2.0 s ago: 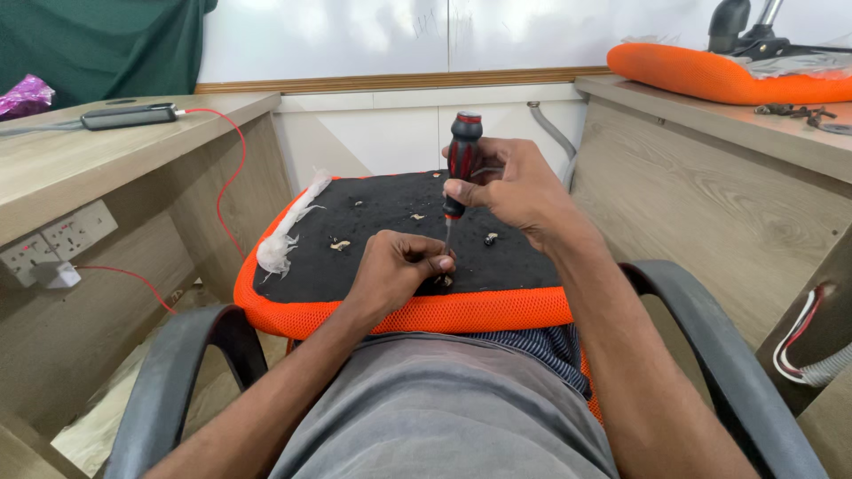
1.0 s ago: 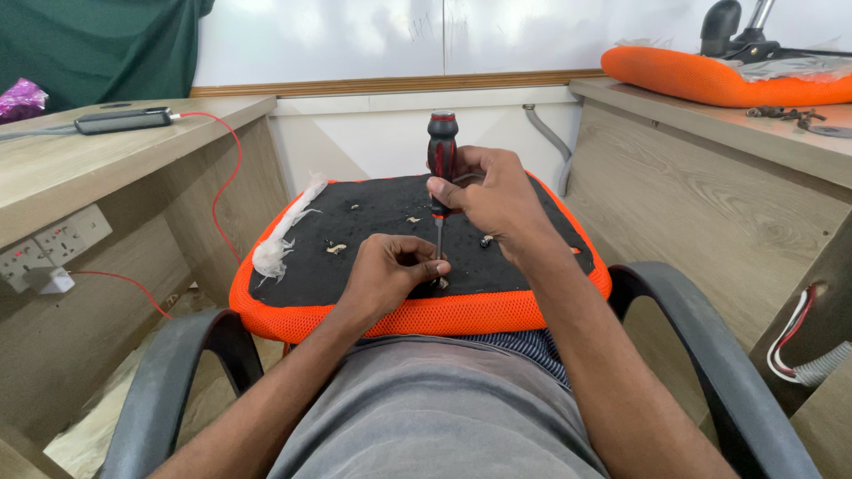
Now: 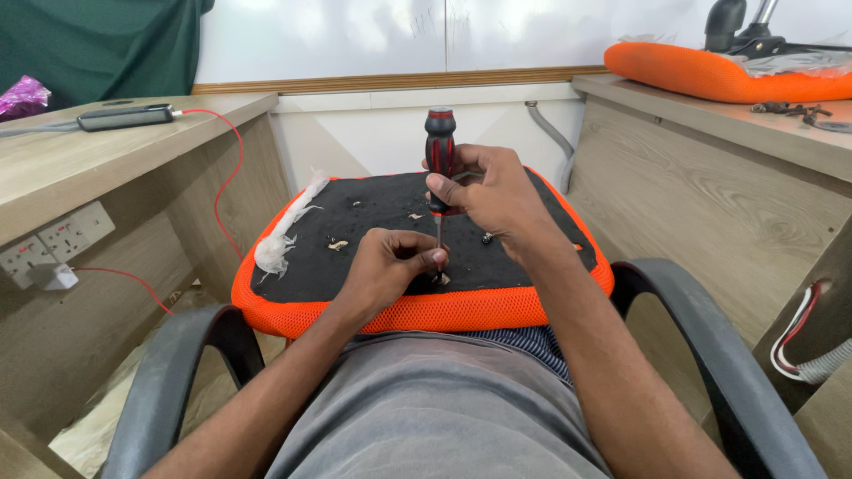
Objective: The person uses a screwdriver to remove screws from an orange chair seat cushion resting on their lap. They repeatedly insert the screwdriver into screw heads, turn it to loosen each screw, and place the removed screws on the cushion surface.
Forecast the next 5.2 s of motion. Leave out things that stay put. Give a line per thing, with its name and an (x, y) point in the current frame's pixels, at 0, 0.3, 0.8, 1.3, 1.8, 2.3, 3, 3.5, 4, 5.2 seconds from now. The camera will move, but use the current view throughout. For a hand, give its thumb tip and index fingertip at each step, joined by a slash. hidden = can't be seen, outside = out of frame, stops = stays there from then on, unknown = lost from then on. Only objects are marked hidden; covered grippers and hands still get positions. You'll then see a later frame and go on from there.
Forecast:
right hand: (432, 181)/(432, 173) (438, 177)/(432, 170) (440, 179)/(431, 167) (441, 178)/(430, 156) (438, 174)/(431, 164) (434, 170)/(424, 151) (418, 178)/(434, 157) (428, 178)/(435, 166) (422, 180)/(427, 171) (431, 171)/(427, 164)

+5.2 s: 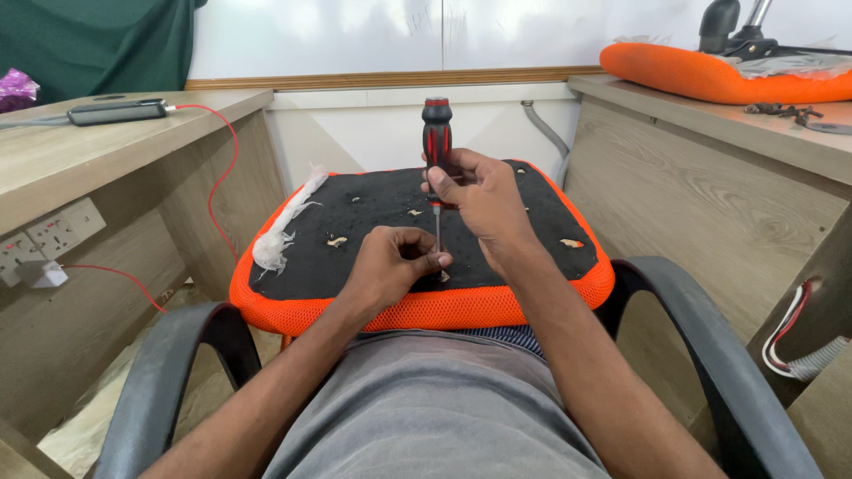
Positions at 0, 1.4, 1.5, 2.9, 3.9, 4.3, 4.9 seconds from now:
red and black screwdriver: (437, 174) (431, 175) (431, 175) (423, 174) (426, 174) (414, 177) (428, 175)
left hand: (448, 259)/(442, 258) (446, 257)/(438, 259) (448, 255)/(438, 256) (441, 255)/(441, 249) (443, 250)/(435, 251) (436, 242)/(444, 244) (444, 246)/(439, 242)
right hand: (428, 167)/(425, 160) (432, 169)/(413, 167) (429, 169)/(414, 165) (427, 177)/(419, 161) (418, 186)/(421, 168) (421, 183)/(410, 172) (416, 183)/(415, 177)

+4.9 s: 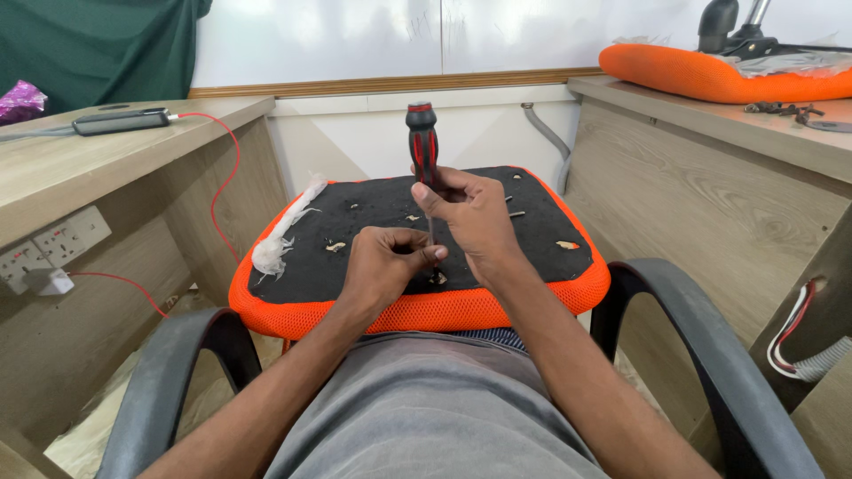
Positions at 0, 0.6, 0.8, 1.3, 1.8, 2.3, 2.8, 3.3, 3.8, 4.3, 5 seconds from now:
right hand: (414, 188)/(414, 182) (429, 188)/(422, 177) (436, 183)/(418, 176) (412, 146)/(423, 165) (376, 165)/(411, 175) (397, 100)/(418, 143) (412, 95)/(413, 133) (397, 145)/(439, 154) (406, 146)/(450, 154) (382, 146)/(389, 164) (425, 168)/(413, 166)

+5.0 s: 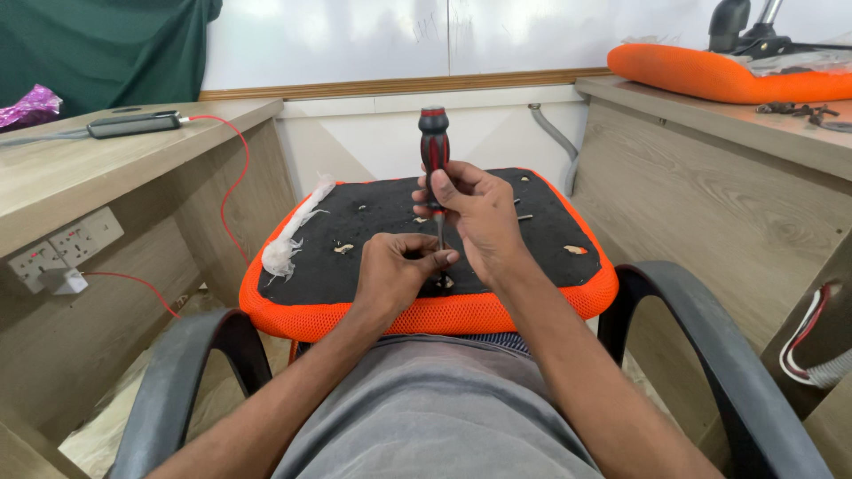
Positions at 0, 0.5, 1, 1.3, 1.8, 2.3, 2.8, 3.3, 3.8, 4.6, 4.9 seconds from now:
red and black screwdriver: (437, 184) (443, 181) (443, 183) (452, 182) (435, 183) (444, 186) (413, 187) (434, 186) (439, 185) stops
right hand: (434, 172)/(422, 170) (437, 168)/(420, 164) (458, 164)/(422, 180) (448, 131)/(432, 139) (416, 107)/(432, 150) (432, 80)/(438, 122) (352, 101)/(396, 142) (406, 81)/(429, 125) (422, 71)/(430, 125) (396, 88)/(446, 117) (434, 74)/(436, 129)

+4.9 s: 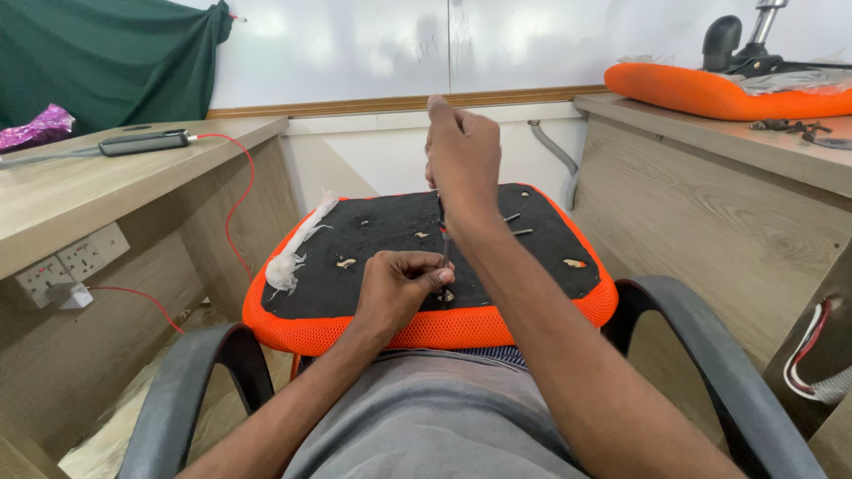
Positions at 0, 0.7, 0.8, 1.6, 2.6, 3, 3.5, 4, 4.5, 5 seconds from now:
right hand: (437, 100)/(439, 151) (381, 151)/(424, 163) (393, 134)/(417, 154) (389, 153)/(430, 168) (413, 175)/(414, 187) (432, 189)/(433, 189) (424, 190)/(421, 183) (435, 187)/(411, 188) (426, 182)/(434, 179) (448, 178)/(428, 187)

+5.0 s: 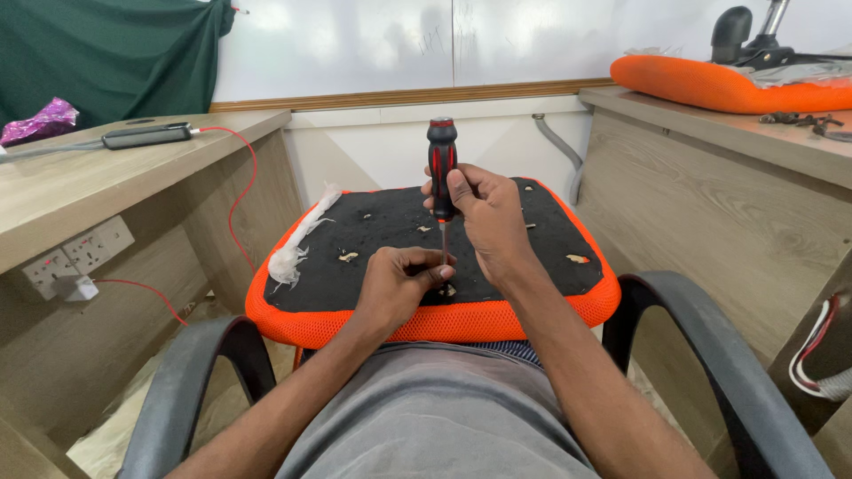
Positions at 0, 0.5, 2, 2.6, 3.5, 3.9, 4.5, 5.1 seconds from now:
left hand: (449, 271)/(452, 259) (444, 252)/(457, 246) (452, 252)/(460, 252) stops
right hand: (450, 170)/(429, 179) (453, 141)/(445, 143) (437, 120)/(438, 128) (426, 120)/(423, 107) (426, 111)/(433, 113) (435, 120)/(438, 107) (432, 123)/(436, 119) (447, 124)/(446, 111)

